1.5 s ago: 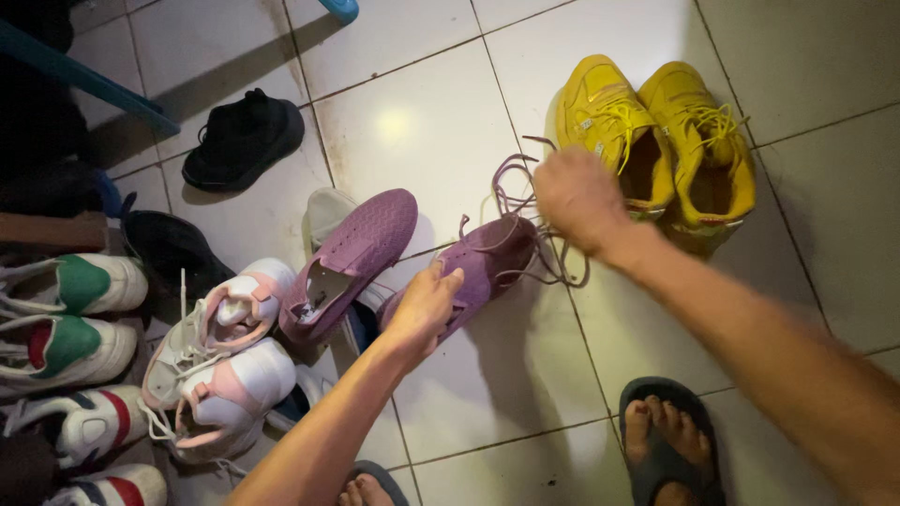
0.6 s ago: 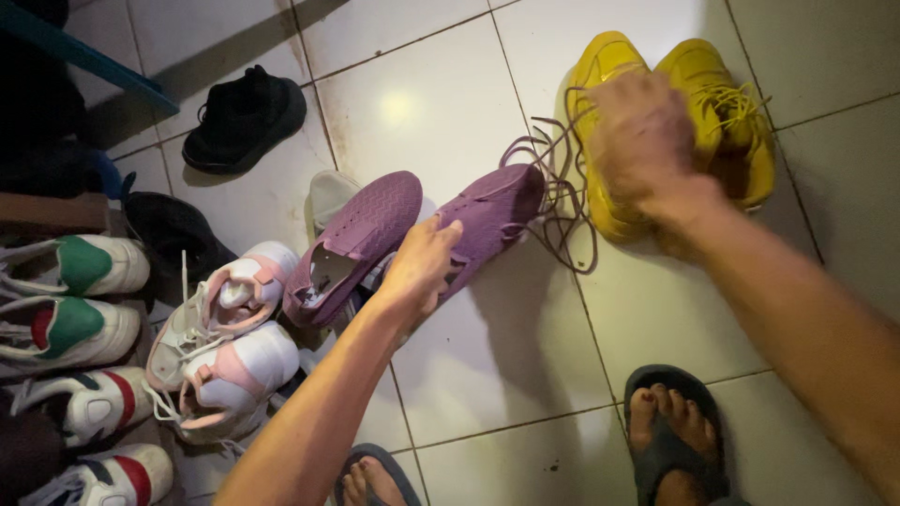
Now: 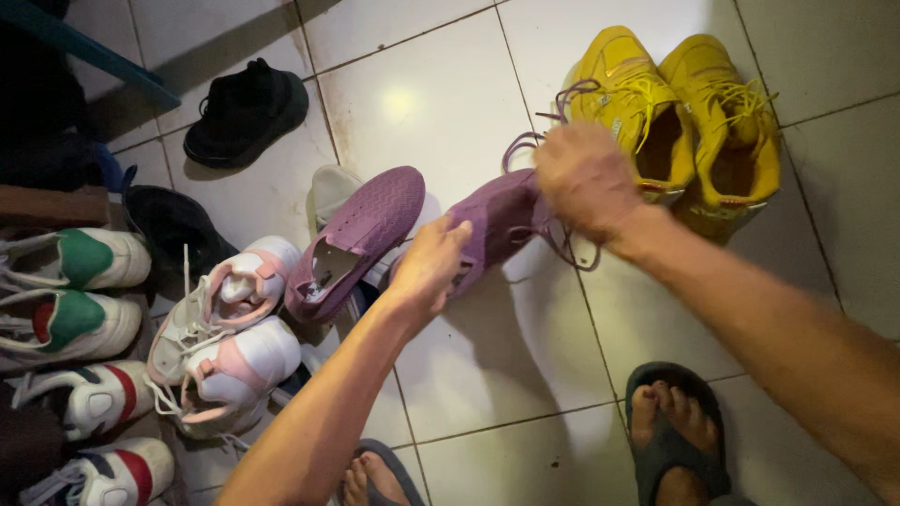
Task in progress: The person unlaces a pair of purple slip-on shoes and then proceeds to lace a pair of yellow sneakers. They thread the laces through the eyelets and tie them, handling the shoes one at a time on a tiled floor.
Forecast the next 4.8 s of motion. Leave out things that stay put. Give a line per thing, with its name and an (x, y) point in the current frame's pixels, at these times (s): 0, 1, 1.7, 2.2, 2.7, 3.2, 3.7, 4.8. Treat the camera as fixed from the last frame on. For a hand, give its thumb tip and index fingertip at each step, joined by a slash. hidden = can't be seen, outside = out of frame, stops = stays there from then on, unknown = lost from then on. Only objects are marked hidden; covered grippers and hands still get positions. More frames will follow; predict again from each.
purple slip-on shoe: (478, 233) (474, 228) (470, 242) (469, 243) (465, 234) (447, 215) (441, 199) (386, 136)
purple shoelaces: (555, 176) (554, 141) (548, 165) (542, 151) (545, 153) (533, 158) (542, 196) (548, 207)
left hand: (465, 227)/(450, 215) (455, 219)/(459, 216) (451, 230)/(446, 228) (450, 226)/(454, 227) (442, 216)/(439, 218) (422, 196)/(415, 196) (412, 185)/(405, 184) (337, 139)/(351, 134)
right hand: (551, 169)/(551, 164) (539, 220)/(524, 202) (546, 183)/(536, 171) (523, 247)/(526, 233) (529, 238)/(522, 233) (518, 235)/(511, 210) (576, 234)/(577, 234) (593, 268)/(593, 266)

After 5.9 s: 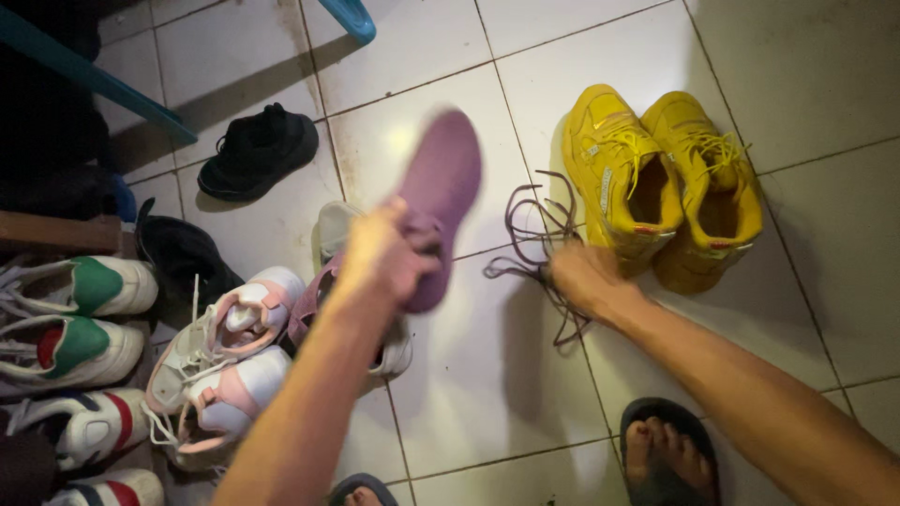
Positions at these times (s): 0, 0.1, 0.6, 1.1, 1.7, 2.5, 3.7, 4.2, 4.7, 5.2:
purple slip-on shoe: (433, 205) (386, 164) (449, 244) (447, 228) stops
purple shoelaces: (543, 246) (545, 248) (538, 245) (472, 291) (559, 238) stops
yellow sneaker: (620, 173) (620, 173) (620, 173) (620, 173) (536, 244) (486, 265) (499, 267) (501, 263) (502, 263) (500, 273)
yellow shoelace: (624, 145) (624, 145) (624, 145) (624, 145) (624, 145) (502, 253) (519, 248) (525, 248) (526, 240) (515, 244)
left hand: (400, 196)/(408, 197) (358, 165)/(366, 162) (438, 254)/(439, 256) (412, 263)/(419, 272) (403, 250)/(410, 253) (493, 295)/(470, 260) (506, 320)/(469, 243) (507, 319)/(470, 241) (507, 318)/(470, 241) (504, 231)/(508, 247)
right hand: (559, 272)/(566, 273) (569, 285)/(578, 286) (552, 278)/(540, 264) (476, 312)/(469, 293) (525, 287)/(545, 289) (509, 308)/(516, 312) (564, 211)/(567, 214) (572, 228)/(570, 214) (541, 256)/(546, 265) (524, 275)/(524, 270)

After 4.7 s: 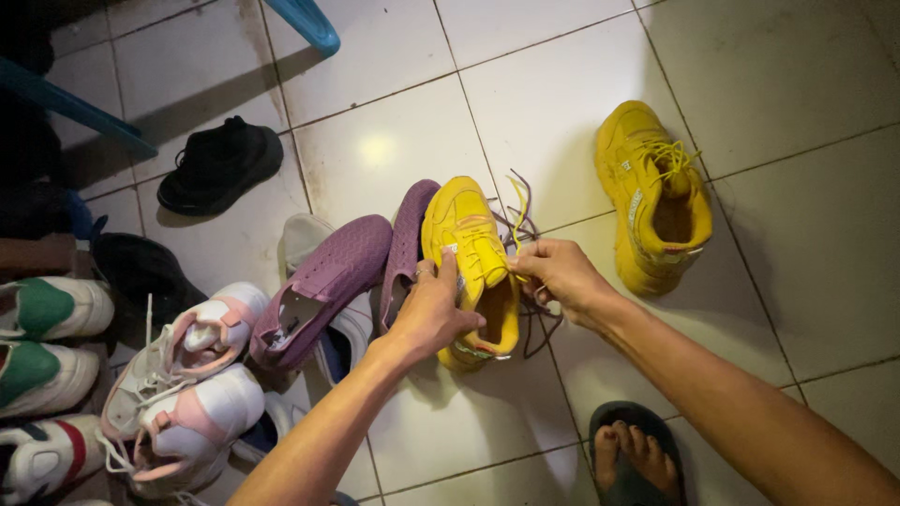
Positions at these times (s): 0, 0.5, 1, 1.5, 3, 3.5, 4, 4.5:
yellow sneaker: (471, 270) (469, 280) (463, 281) (464, 280) (492, 284) (489, 283) (487, 278) (488, 276)
yellow shoelace: (495, 246) (483, 251) (475, 262) (480, 266) (509, 261) (498, 255) stops
left hand: (480, 324)/(440, 249) (472, 238)/(477, 254) (473, 240)/(476, 230) (472, 244)/(481, 236) (459, 302)/(477, 262) (470, 302)/(462, 247) (475, 300)/(470, 257) (464, 299)/(485, 256)
right hand: (511, 260)/(517, 269) (493, 281)/(493, 276) (487, 324)/(483, 313) (494, 345)/(494, 341) (560, 216)/(559, 201) (517, 283)/(519, 279) (530, 243)/(529, 250) (525, 276)/(517, 254)

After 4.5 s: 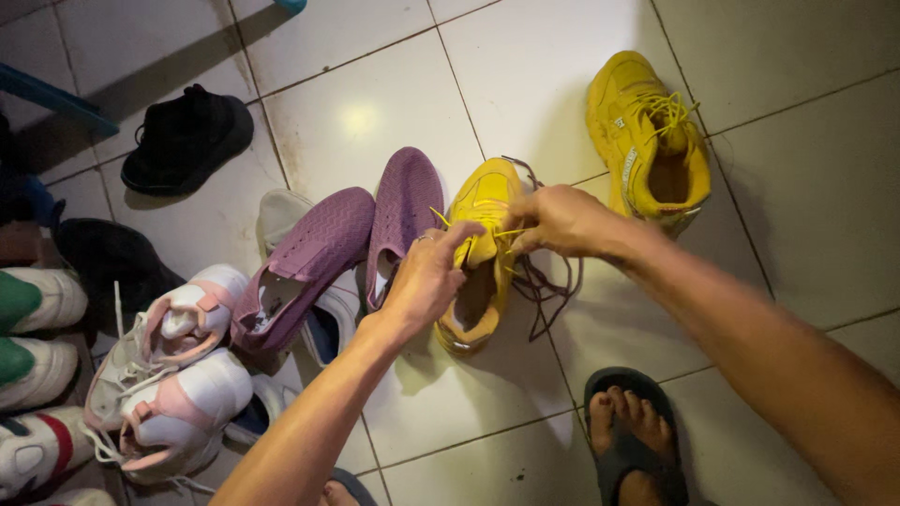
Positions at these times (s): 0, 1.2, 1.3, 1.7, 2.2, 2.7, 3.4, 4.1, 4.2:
left hand: (455, 278)/(475, 232) (455, 267)/(483, 250) (456, 269)/(484, 251) (470, 291)/(501, 266) (477, 293)/(511, 263) (464, 284)/(492, 261) (466, 278)/(491, 255) (469, 242)/(456, 239) (472, 245)/(459, 238)
right hand: (519, 251)/(510, 229) (531, 211)/(502, 180) (535, 214)/(505, 183) (556, 200)/(552, 210) (519, 259)/(522, 260) (532, 260)/(522, 244) (534, 268)/(536, 253) (510, 239)/(512, 248) (510, 238)/(515, 249)

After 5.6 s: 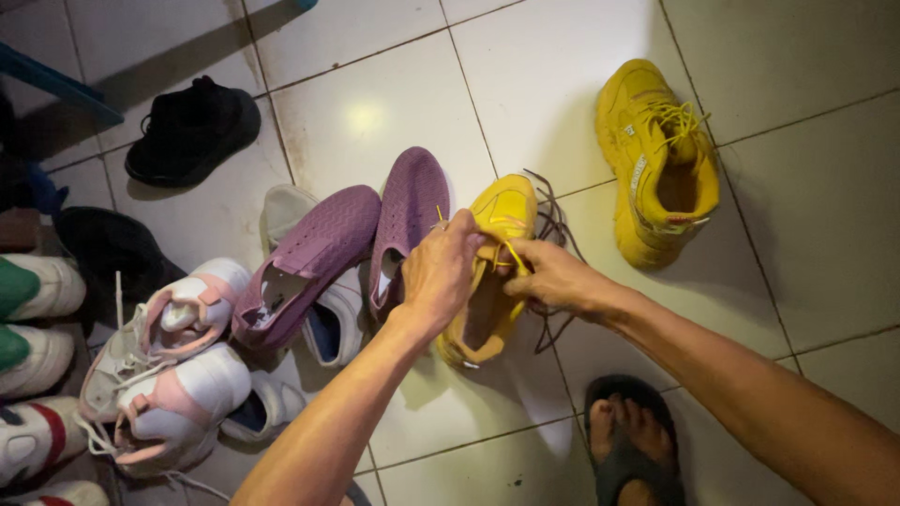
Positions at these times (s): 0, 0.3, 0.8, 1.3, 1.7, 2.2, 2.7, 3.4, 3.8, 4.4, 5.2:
yellow sneaker: (487, 270) (489, 272) (483, 267) (487, 267) (494, 264) (492, 265) (492, 257) (492, 250) (492, 250) (494, 252) (496, 257)
left hand: (479, 238)/(468, 235) (491, 244)/(483, 233) (466, 248)/(475, 236) (466, 245)/(474, 221) (498, 277)/(510, 241) (483, 270)/(501, 246) (514, 301)/(489, 281) (489, 291)/(503, 271) (492, 273)/(505, 258) (489, 294)/(504, 280) (508, 312)/(505, 300)
right hand: (508, 292)/(505, 276) (509, 290)/(496, 285) (504, 272)/(502, 259) (529, 253)/(519, 248) (523, 230)/(527, 240) (536, 270)/(529, 254) (519, 265)/(519, 262) (520, 255)/(521, 262) (522, 249)/(522, 245) (532, 287)/(512, 259) (538, 290)/(541, 280)

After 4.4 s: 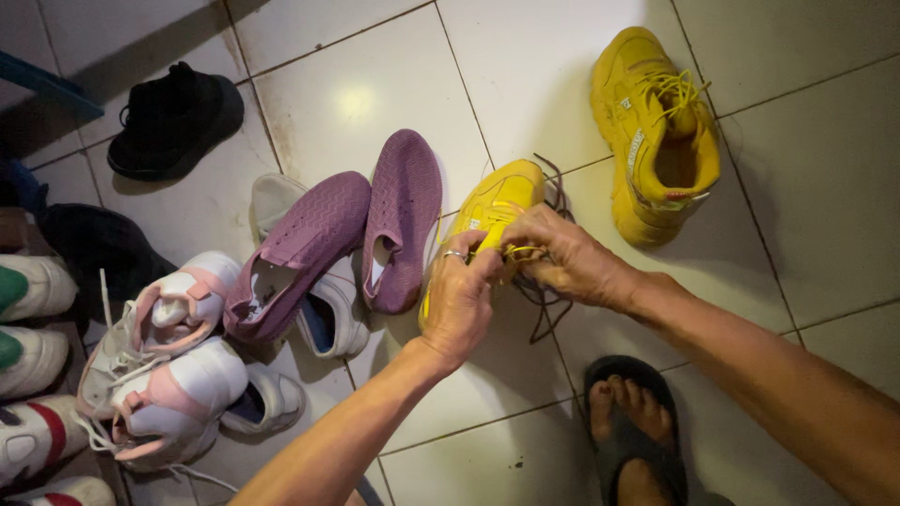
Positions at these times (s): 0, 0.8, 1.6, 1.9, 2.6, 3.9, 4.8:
left hand: (482, 280)/(497, 265) (501, 297)/(497, 286) (503, 271)/(504, 249) (505, 275)/(499, 255) (508, 279)/(494, 238) (507, 261)/(501, 253) (496, 248)/(488, 235)
right hand: (525, 272)/(504, 243) (532, 274)/(535, 264) (522, 277)/(514, 261) (523, 274)/(522, 265) (522, 275)/(522, 237) (517, 258)/(518, 248) (519, 255)/(514, 253)

